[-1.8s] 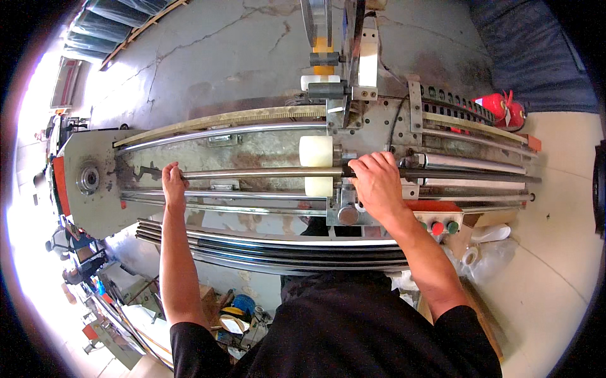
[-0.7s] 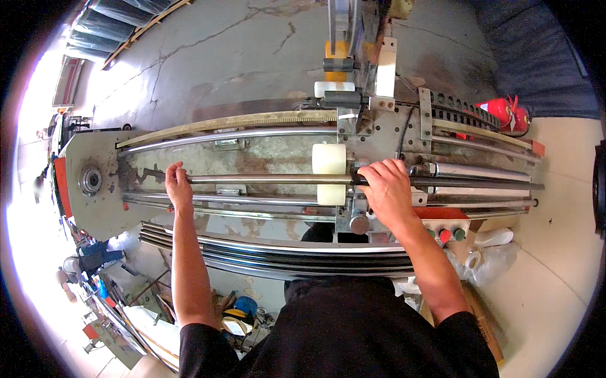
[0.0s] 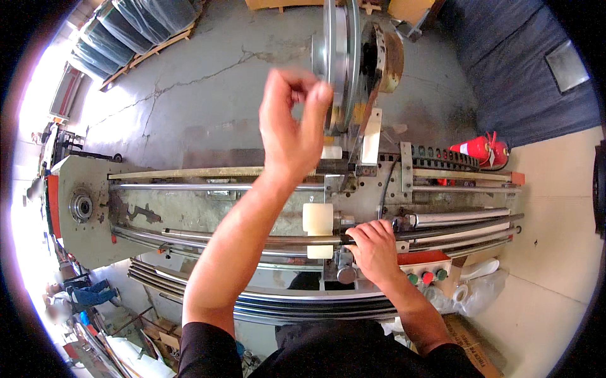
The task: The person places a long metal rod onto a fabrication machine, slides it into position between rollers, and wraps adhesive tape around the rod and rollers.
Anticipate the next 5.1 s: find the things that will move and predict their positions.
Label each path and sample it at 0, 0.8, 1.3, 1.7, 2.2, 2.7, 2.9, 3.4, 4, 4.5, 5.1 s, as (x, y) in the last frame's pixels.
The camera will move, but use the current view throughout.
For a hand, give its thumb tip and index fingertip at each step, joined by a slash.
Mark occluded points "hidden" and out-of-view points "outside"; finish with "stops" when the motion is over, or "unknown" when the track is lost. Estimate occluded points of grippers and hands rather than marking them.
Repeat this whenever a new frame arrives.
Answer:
long metal rod with black wrapped section: (333, 240) (335, 245) (334, 253) (335, 259) (335, 261) (335, 261) (336, 259) (338, 246) (338, 241) (340, 246) (335, 249)
strip of clear wrapping tape: hidden (289, 107) (303, 168) (302, 189) (309, 202) (314, 194) (316, 197) (320, 198) stops
left hand: (324, 88)/(312, 84) (268, 98)/(265, 95) (313, 172)/(316, 168) (293, 210)/(294, 214) (300, 234)/(296, 235) (302, 239)/(293, 229) (301, 240)/(291, 227) (317, 260)/(308, 241) (309, 246)/(307, 223) (313, 258)/(311, 214) (310, 250)/(314, 226)
right hand: (347, 247)/(350, 233) (349, 249)/(348, 236) (350, 259)/(349, 244) (351, 262)/(348, 250) (351, 259)/(350, 253) (351, 260)/(349, 253) (351, 260)/(348, 252) (348, 252)/(350, 239) (347, 250)/(349, 234) (351, 248)/(351, 239) (317, 253)/(329, 247)

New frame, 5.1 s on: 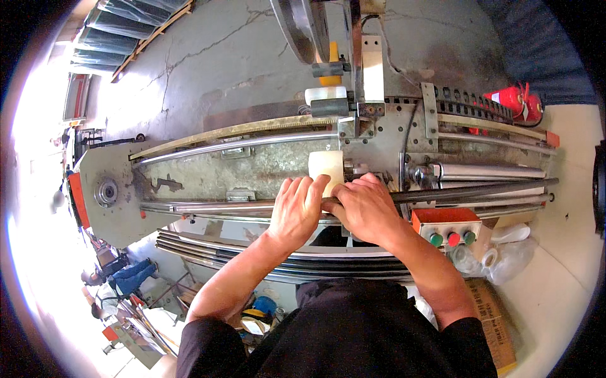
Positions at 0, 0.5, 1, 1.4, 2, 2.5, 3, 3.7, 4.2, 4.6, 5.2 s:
long metal rod with black wrapped section: (347, 203) (348, 190) (355, 184) (369, 177) (369, 173) (348, 177) (287, 175) (183, 185) (175, 180) (182, 179) (190, 174)
left hand: (320, 204)/(321, 178) (300, 196)/(291, 188) (320, 209)/(317, 166) (333, 207)/(327, 166) (342, 203)/(336, 165) (336, 204)/(329, 165) (273, 208)/(263, 171) (177, 205)/(162, 179) (151, 201)/(138, 179) (152, 201)/(140, 181) (139, 191)/(136, 182)
right hand: (325, 208)/(341, 201) (347, 200)/(359, 160) (389, 188)/(394, 181) (408, 222)/(421, 204) (457, 243)/(474, 227) (356, 200)/(361, 179) (292, 185)/(301, 168) (182, 268)/(178, 255) (184, 256)/(182, 236) (366, 168)/(392, 150) (423, 148)/(431, 138)

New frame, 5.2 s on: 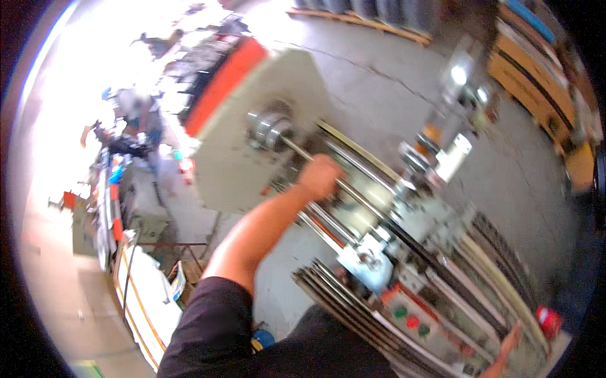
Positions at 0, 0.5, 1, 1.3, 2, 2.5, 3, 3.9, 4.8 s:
long metal rod with black wrapped section: (398, 231) (395, 219) (399, 221) (401, 229) (398, 228) (399, 230) (395, 226) (393, 224) (379, 212)
left hand: (329, 186)/(337, 176) (328, 178)/(329, 174) (348, 196)/(351, 190) (352, 203)/(358, 191) (344, 199)/(348, 188) (308, 166)/(307, 159) (353, 203)/(353, 193) (354, 205)/(353, 194) (332, 193)/(337, 177)
right hand: (517, 324)/(519, 319) (512, 317)/(519, 316) (501, 313)/(507, 306) (480, 301)/(489, 291) (474, 298)/(483, 288) (472, 294)/(480, 284) (453, 284)/(463, 273) (449, 279)/(460, 270) (441, 271)/(452, 262)

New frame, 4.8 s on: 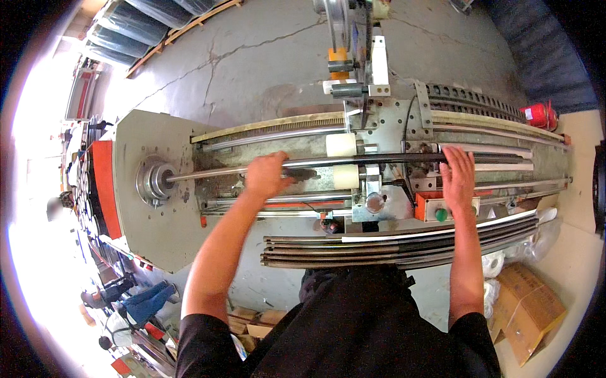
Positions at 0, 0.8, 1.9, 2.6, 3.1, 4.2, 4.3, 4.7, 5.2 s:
long metal rod with black wrapped section: (346, 160) (336, 161) (352, 157) (364, 159) (347, 157) (325, 157) (325, 156) (325, 158) (336, 158)
left hand: (289, 180)/(281, 162) (230, 182)/(224, 169) (250, 179)/(239, 168) (272, 174)/(262, 166) (286, 178)/(275, 164) (244, 176)/(235, 169) (268, 174)/(258, 166) (357, 165)/(349, 155) (244, 176)/(235, 171)
right hand: (443, 163)/(446, 147) (446, 159)/(449, 146) (440, 159)/(447, 146) (412, 168)/(429, 149) (411, 170)/(430, 150) (412, 164)/(428, 146) (410, 164)/(425, 145) (398, 170)/(414, 147) (402, 171)/(420, 149)

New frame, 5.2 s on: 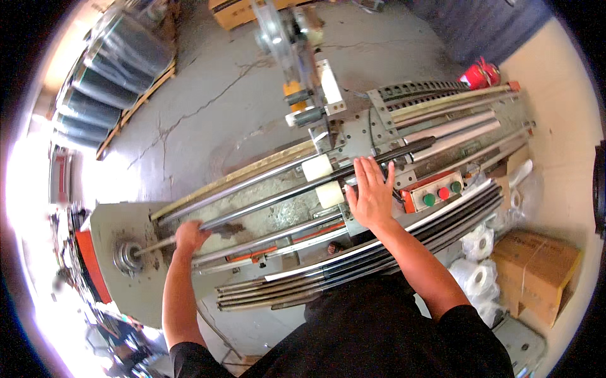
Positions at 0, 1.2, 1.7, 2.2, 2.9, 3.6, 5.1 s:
long metal rod with black wrapped section: (284, 195) (267, 201) (260, 204) (260, 203) (250, 206) (252, 205) (263, 207)
left hand: (210, 233)/(202, 230) (206, 235)/(197, 230) (303, 206)/(293, 190) (226, 227)/(218, 219) (308, 203)/(300, 185) (197, 237)/(190, 229) (227, 230)/(220, 216)
right hand: (349, 187)/(359, 160) (349, 186)/(357, 161) (349, 185)/(355, 160) (354, 184)/(360, 160) (354, 184)/(360, 159) (351, 184)/(359, 160) (318, 147)/(326, 151)

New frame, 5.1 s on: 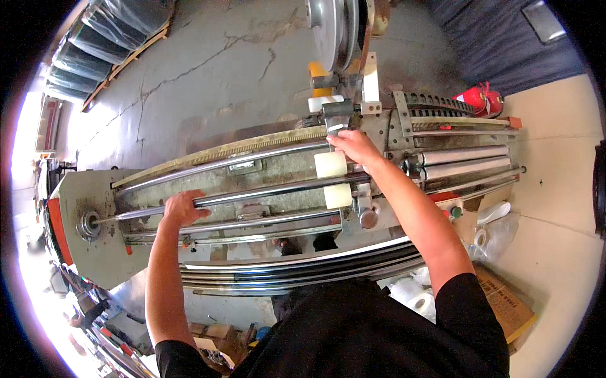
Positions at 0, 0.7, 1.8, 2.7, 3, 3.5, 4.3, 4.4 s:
long metal rod with black wrapped section: (251, 194) (233, 196) (226, 196) (233, 197) (235, 197) (227, 199) (229, 206) (229, 208)
small piece of adhesive tape: hidden hidden hidden hidden hidden (382, 213) (336, 190) (334, 189)
left hand: (207, 214)/(201, 197) (303, 199)/(299, 176) (319, 193)/(320, 164) (319, 199)/(316, 163) (326, 187)/(310, 146) (331, 176)/(317, 147) (335, 181)/(330, 171) (336, 182)/(332, 176)
right hand: (327, 140)/(333, 145) (321, 140)/(333, 142) (352, 224)/(348, 221) (383, 216)/(379, 201) (378, 213)/(371, 205) (380, 221)/(384, 215) (334, 197)/(347, 190) (333, 196)/(347, 190)

